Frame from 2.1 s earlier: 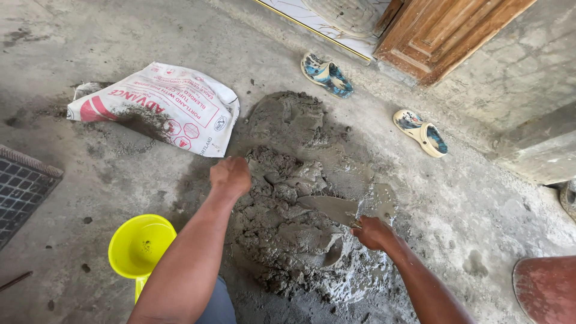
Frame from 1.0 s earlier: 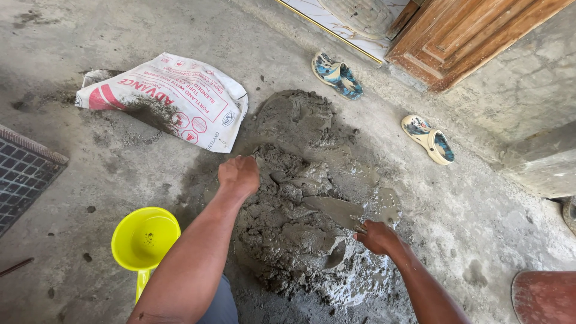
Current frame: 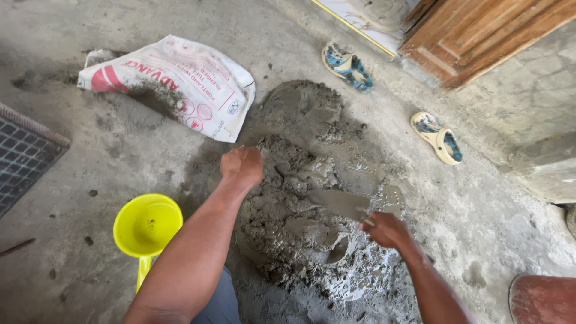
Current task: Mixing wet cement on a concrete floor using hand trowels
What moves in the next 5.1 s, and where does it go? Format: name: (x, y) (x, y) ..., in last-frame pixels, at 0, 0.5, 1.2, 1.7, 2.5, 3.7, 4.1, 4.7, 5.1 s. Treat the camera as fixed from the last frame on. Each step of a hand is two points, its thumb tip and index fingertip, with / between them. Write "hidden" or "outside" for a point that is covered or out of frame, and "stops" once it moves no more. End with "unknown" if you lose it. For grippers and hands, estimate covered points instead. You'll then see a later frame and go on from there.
large pointed steel trowel: (347, 205) (358, 192) (316, 191) (325, 167) (261, 155) (369, 195) (321, 188) (324, 205) (325, 199)
left hand: (248, 161)/(251, 173) (249, 167)/(254, 180) (250, 165)/(254, 179) (215, 164)/(217, 171) (214, 164)/(220, 169) (209, 161)/(218, 173) (215, 163)/(217, 171) (220, 169)/(224, 174) (220, 155)/(227, 165)
right hand: (364, 225)/(369, 228) (359, 198)/(368, 223) (321, 209)/(337, 214) (334, 187)/(330, 192) (259, 160)/(256, 169) (377, 209)/(391, 217) (335, 198)/(344, 211) (335, 221)/(341, 216) (330, 230)/(338, 234)

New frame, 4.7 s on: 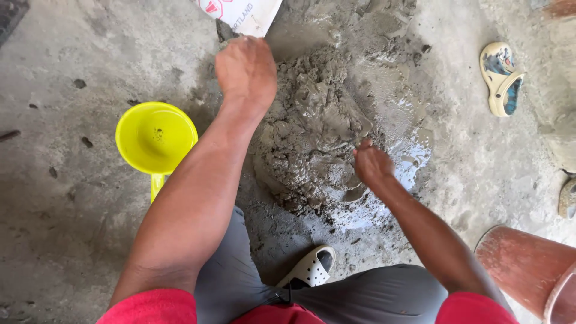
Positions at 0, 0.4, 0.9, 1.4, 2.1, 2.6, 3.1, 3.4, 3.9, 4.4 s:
large pointed steel trowel: (357, 129) (368, 132) (344, 114) (320, 97) (353, 119) (428, 133) (392, 114) (453, 50) (422, 0) (408, 61)
small trowel with light wooden handle: (226, 31) (231, 21) (220, 20) (235, 28) (240, 23) (237, 23) (249, 16) (238, 15) outside (249, 1)
left hand: (249, 51)/(252, 61) (256, 33)/(261, 51) (243, 33)/(256, 57) (247, 48)/(248, 63) (253, 50)/(256, 66) (251, 40)/(259, 63) (253, 36)/(255, 61) (245, 48)/(245, 58) (227, 47)/(227, 22) (238, 44)/(233, 31)
right hand: (363, 152)/(371, 148) (360, 170)/(365, 175) (243, 164)/(237, 169) (329, 104)/(318, 106) (355, 146)/(361, 170) (428, 155)/(426, 178) (406, 135)/(416, 149) (451, 79)/(454, 99) (411, 27)/(420, 38) (404, 103)/(413, 96)

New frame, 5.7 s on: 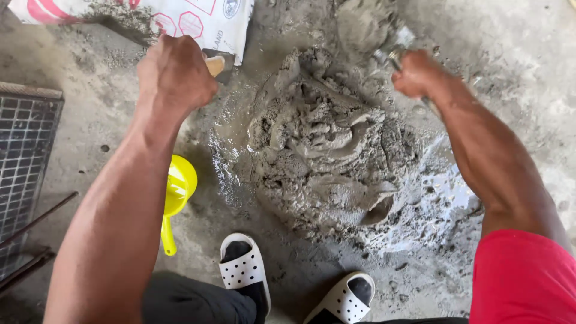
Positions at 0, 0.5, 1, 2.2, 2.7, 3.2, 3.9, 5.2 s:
large pointed steel trowel: (389, 47) (375, 103) (352, 128) (367, 126) (544, 215) (446, 193) (525, 170) (484, 34)
small trowel with light wooden handle: (219, 63) (222, 70) (225, 77) (227, 75) (227, 72) (205, 52) (226, 69) (219, 51)
left hand: (195, 75)/(191, 75) (210, 80)/(202, 80) (215, 93)/(195, 82) (215, 99)/(199, 87) (199, 88)/(203, 73) (187, 62)/(184, 42) (196, 89)/(204, 64) (193, 76)/(197, 53)
right hand: (408, 67)/(407, 71) (420, 136)/(410, 118) (381, 184)/(382, 145) (388, 158)/(411, 161) (527, 241)/(519, 255) (430, 211)/(427, 234) (514, 202)/(509, 208) (486, 60)/(486, 92)

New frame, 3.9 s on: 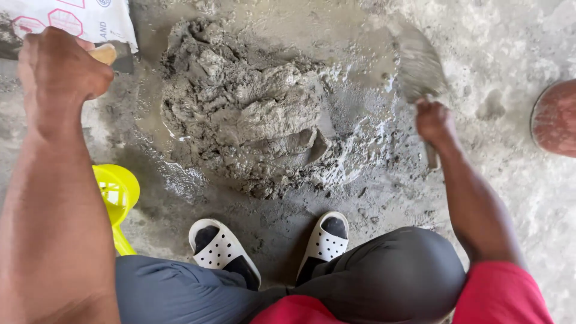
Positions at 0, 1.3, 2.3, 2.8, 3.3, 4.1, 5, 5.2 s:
large pointed steel trowel: (420, 74) outside (242, 13) (257, 41) (306, 44) (255, 48) (322, 100) (298, 131)
small trowel with light wooden handle: (112, 55) (99, 39) (96, 33) (99, 23) (103, 14) (166, 71) (240, 162) (246, 156)
left hand: (87, 81)/(89, 56) (80, 69)/(78, 47) (78, 56)/(83, 53) (96, 68)/(95, 74) (95, 51)/(81, 46) (153, 117)/(149, 107) (245, 216)/(228, 219) (255, 199)/(245, 203)
right hand: (422, 104)/(422, 112) outside/(368, 21) (269, 18)/(260, 7) (302, 64)/(303, 59) (319, 77)/(331, 76) (283, 64)/(282, 49) (350, 149)/(353, 135) (321, 163)/(331, 155)

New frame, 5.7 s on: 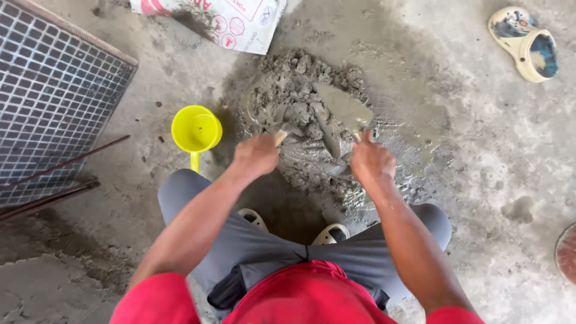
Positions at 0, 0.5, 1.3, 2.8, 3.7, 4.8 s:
large pointed steel trowel: (347, 110) (325, 111) (326, 124) (248, 185) (323, 140) (310, 135)
small trowel with light wooden handle: (284, 131) (291, 136) (279, 136) (224, 80) (221, 77) (226, 65)
left hand: (274, 145)/(270, 148) (280, 146)/(278, 146) (275, 158)/(268, 158) (232, 87)/(233, 90) (218, 97)/(220, 98) (222, 93)/(221, 91)
right hand: (351, 149)/(367, 136) (330, 132)/(344, 125) (339, 167)/(344, 159) (262, 202)/(268, 215) (329, 146)/(316, 155) (316, 141)/(310, 156)

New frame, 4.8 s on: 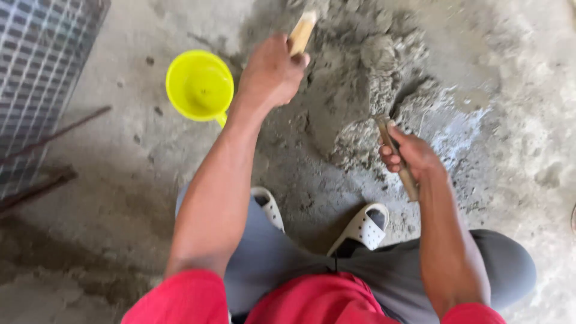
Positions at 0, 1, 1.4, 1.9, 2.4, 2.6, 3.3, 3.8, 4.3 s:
large pointed steel trowel: (382, 117) (308, 62) (413, 100) (289, 27) (327, 9) (360, 46) (357, 97) (395, 107) (463, 79)
small trowel with light wooden handle: (308, 20) outside outside outside outside outside (301, 63) (316, 87) (306, 78)
left hand: (299, 59)/(291, 56) (276, 35)/(266, 43) (274, 34)/(267, 43) (256, 10)/(249, 23) (261, 21)/(253, 30) (268, 34)/(261, 40) (289, 91)/(279, 98) (302, 114)/(294, 115) (286, 119)/(279, 115)
right hand: (391, 125)/(380, 141) (316, 66)/(299, 83) (416, 119)/(397, 128) (275, 46)/(276, 65) (338, 10)/(318, 17) (368, 51)/(352, 58) (379, 115)/(383, 137) (407, 122)/(411, 149) (464, 112)/(483, 115)

